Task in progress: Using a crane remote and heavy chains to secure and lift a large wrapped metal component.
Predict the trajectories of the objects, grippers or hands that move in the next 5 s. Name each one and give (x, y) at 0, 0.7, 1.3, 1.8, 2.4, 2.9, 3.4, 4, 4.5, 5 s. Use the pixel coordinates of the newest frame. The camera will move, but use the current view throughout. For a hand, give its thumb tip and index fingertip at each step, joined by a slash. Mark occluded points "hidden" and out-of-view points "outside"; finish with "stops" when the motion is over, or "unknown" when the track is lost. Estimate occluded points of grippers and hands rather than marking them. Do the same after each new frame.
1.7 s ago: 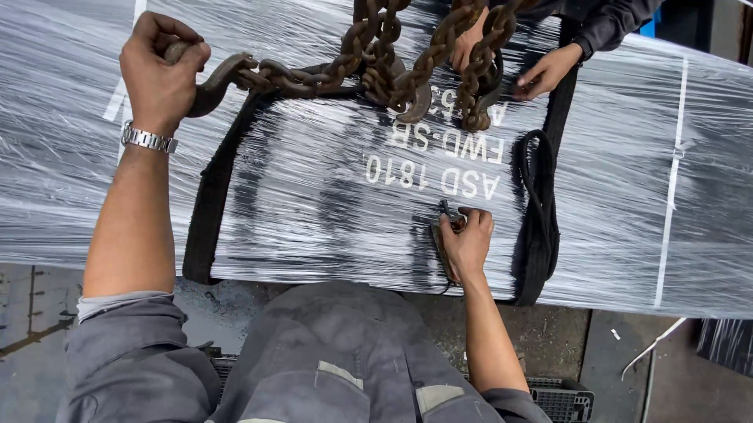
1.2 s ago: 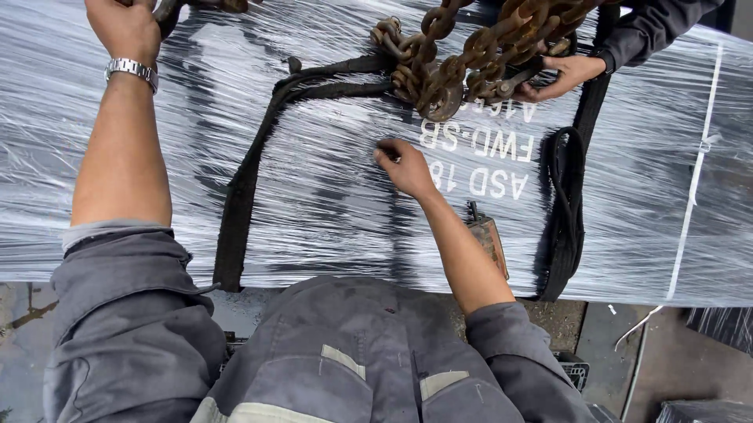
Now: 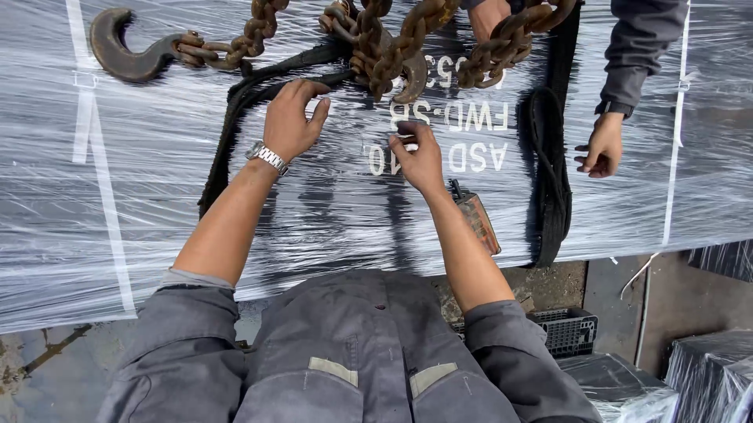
rusty chain hook: (411, 78) (393, 80) (405, 157) (396, 158) (409, 150) (409, 150) (398, 153) (468, 183) (522, 160) (542, 140)
rusty chain hook: (339, 21) (330, 12) outside outside outside outside outside outside hidden hidden
frayed black lifting sling: (233, 118) (233, 118) (233, 118) (233, 118) (233, 118) (233, 118) (204, 96) (233, 140) stops
black lifting sling: (549, 176) (549, 176) (549, 176) (549, 176) (549, 176) (548, 141) (548, 186) (548, 186) (548, 157) (566, 176)
left hand: (326, 101)/(321, 89) (332, 17)/(329, 2) unknown
right hand: (391, 138)/(400, 127) (386, 87)/(393, 69) (400, 139)/(417, 128) (402, 143)/(412, 122) (485, 150)/(499, 144) (521, 141)/(539, 132) (397, 144)/(417, 116) (468, 191)/(477, 173) (541, 160)/(564, 146) (575, 175)/(566, 167)

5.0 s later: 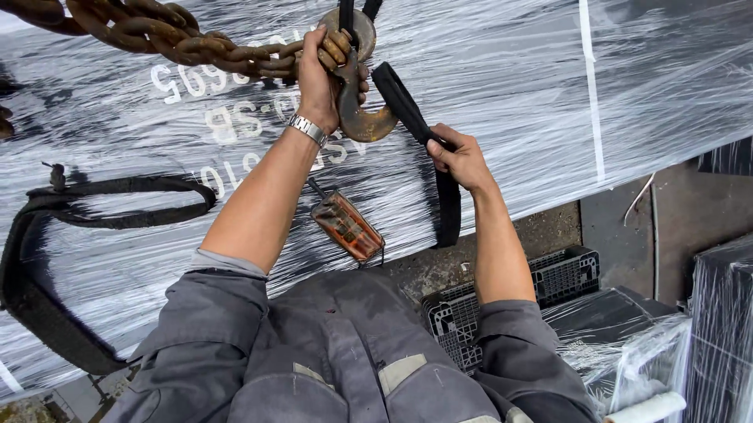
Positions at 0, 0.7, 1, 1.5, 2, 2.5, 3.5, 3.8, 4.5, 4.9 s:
orange crane remote control: (348, 228) (348, 228) (348, 228) (348, 228) (348, 228) (348, 228) (407, 235) (448, 239) (458, 236) (469, 221)
rusty chain hook: hidden hidden hidden outside outside (11, 201) (49, 202) (49, 202) hidden hidden
rusty chain hook: (361, 118) (371, 130) stops
frayed black lifting sling: (41, 206) (41, 206) (30, 208) outside outside outside (59, 414) (59, 414) (62, 417) (77, 402)
black lifting sling: (429, 143) (418, 157) stops
left hand: (315, 28)/(355, 49) (271, 145)/(269, 135) (169, 241)/(149, 211) outside outside (66, 219)/outside (258, 223)/(245, 216) (313, 255)/(302, 250) (129, 363)/(87, 396) (88, 368)/(63, 383)
right hand: (426, 144)/(421, 135) (335, 195)/(343, 188) (143, 208)/(148, 193) outside outside (39, 194)/outside (430, 221)/(405, 208) (465, 216)/(443, 218) (472, 225)/(463, 211) (485, 211)/(472, 195)

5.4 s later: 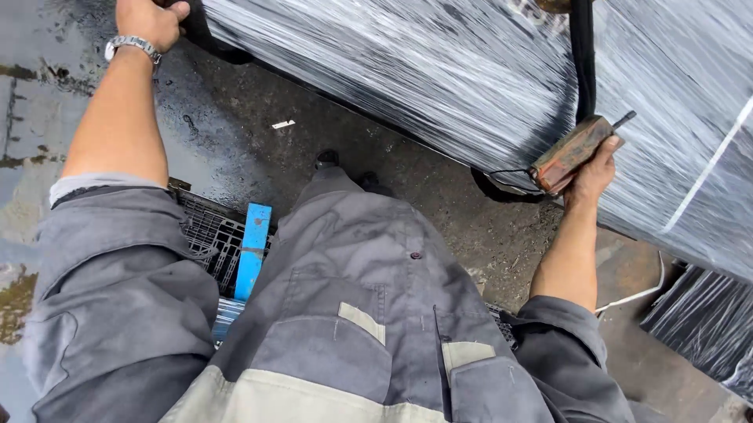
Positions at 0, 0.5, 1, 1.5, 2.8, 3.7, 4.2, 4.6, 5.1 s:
orange crane remote control: (572, 155) (582, 148) (516, 157) (505, 133) (581, 186) (614, 183) (629, 199) (634, 208) (642, 195)
frayed black lifting sling: (198, 24) outside outside outside outside outside outside outside outside
black lifting sling: (584, 71) (555, 126) (472, 76) (498, 40) (644, 74) (694, 77) (716, 73) outside outside
right hand: (624, 137)/(598, 133) (620, 121)/(601, 123) (528, 119)/(509, 116) (508, 98)/(496, 100) (607, 171)/(594, 165) (642, 176)/(632, 157) (656, 192)/(646, 175) (666, 199)/(655, 183) (671, 187)/(661, 164)

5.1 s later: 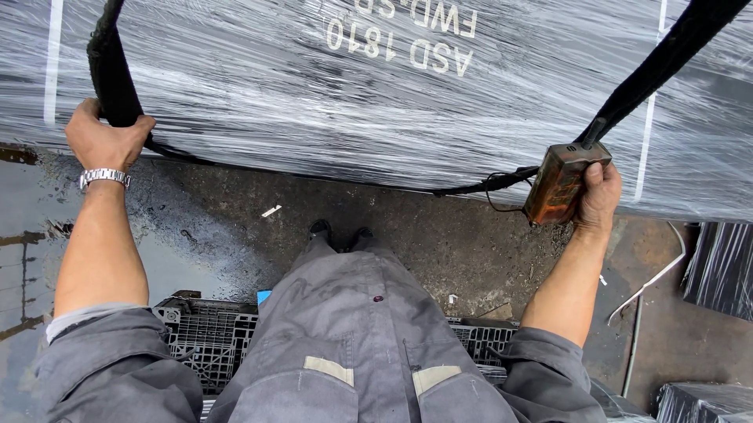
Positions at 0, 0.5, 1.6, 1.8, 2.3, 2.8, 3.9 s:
orange crane remote control: (564, 183) (531, 173) (535, 172) (531, 171) (539, 166) (536, 161) (536, 145)
frayed black lifting sling: (113, 76) (131, 87) (117, 69) (143, 71) (120, 70) (118, 74) (89, 57)
black lifting sling: (653, 71) (617, 67) (640, 63) (644, 65) (646, 62) (644, 60) (616, 49)
left hand: (140, 124)/(116, 117) (165, 134)/(144, 125) (187, 138)/(161, 125) (189, 135)/(160, 125) (185, 125)/(154, 121) (180, 125)/(149, 123) (155, 100)/(126, 96)
right hand: (594, 169)/(585, 152) (555, 161)/(550, 127) (566, 161)/(565, 127) (559, 160)/(559, 127) (571, 156)/(565, 129) (569, 150)/(566, 122) (567, 132)/(561, 99)

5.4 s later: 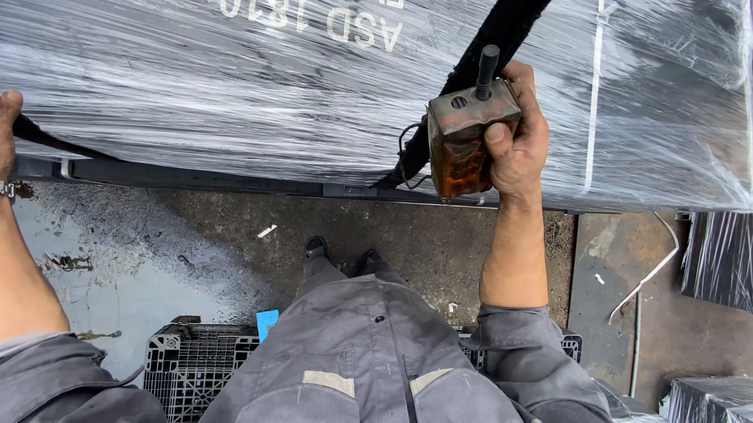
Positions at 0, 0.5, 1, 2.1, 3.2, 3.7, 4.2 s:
orange crane remote control: (471, 141) (477, 119) (445, 247) (683, 294) hidden hidden outside
black lifting sling: (494, 47) (489, 15) (423, 79) (423, 79) (423, 79) (423, 79) hidden
large plastic-wrapped metal component: (294, 71) (277, 67) (341, 65) (712, 103) outside outside outside
right hand: (492, 137)/(491, 73) (507, 112)/(509, 30) (466, 225)/(441, 204) (703, 274)/(677, 272) unknown

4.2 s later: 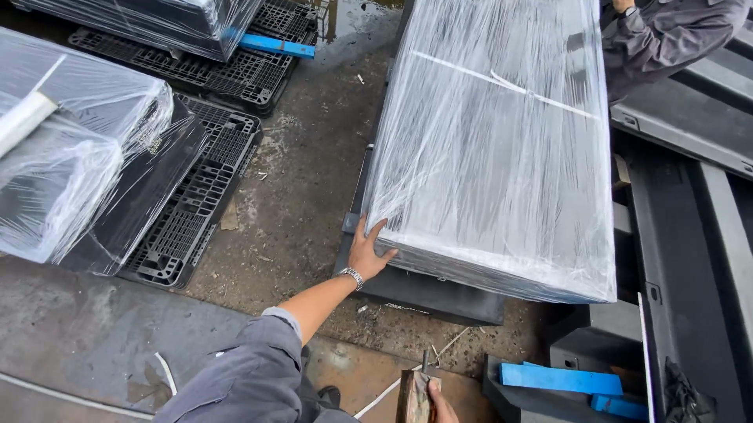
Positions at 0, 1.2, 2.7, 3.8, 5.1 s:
orange crane remote control: (416, 398) (416, 391) outside (388, 414) (375, 367)
large plastic-wrapped metal component: (500, 106) (524, 133) (508, 178) (469, 158) (410, 126)
left hand: (396, 255)/(384, 221) (415, 244)/(405, 214) (408, 274)/(397, 242) (363, 234)/(347, 207) (281, 196)/(265, 184)
right hand: (434, 387)/(421, 386) (423, 382)/(413, 383) (396, 419)/(392, 416) (389, 402)/(388, 402) (371, 356)/(373, 352)

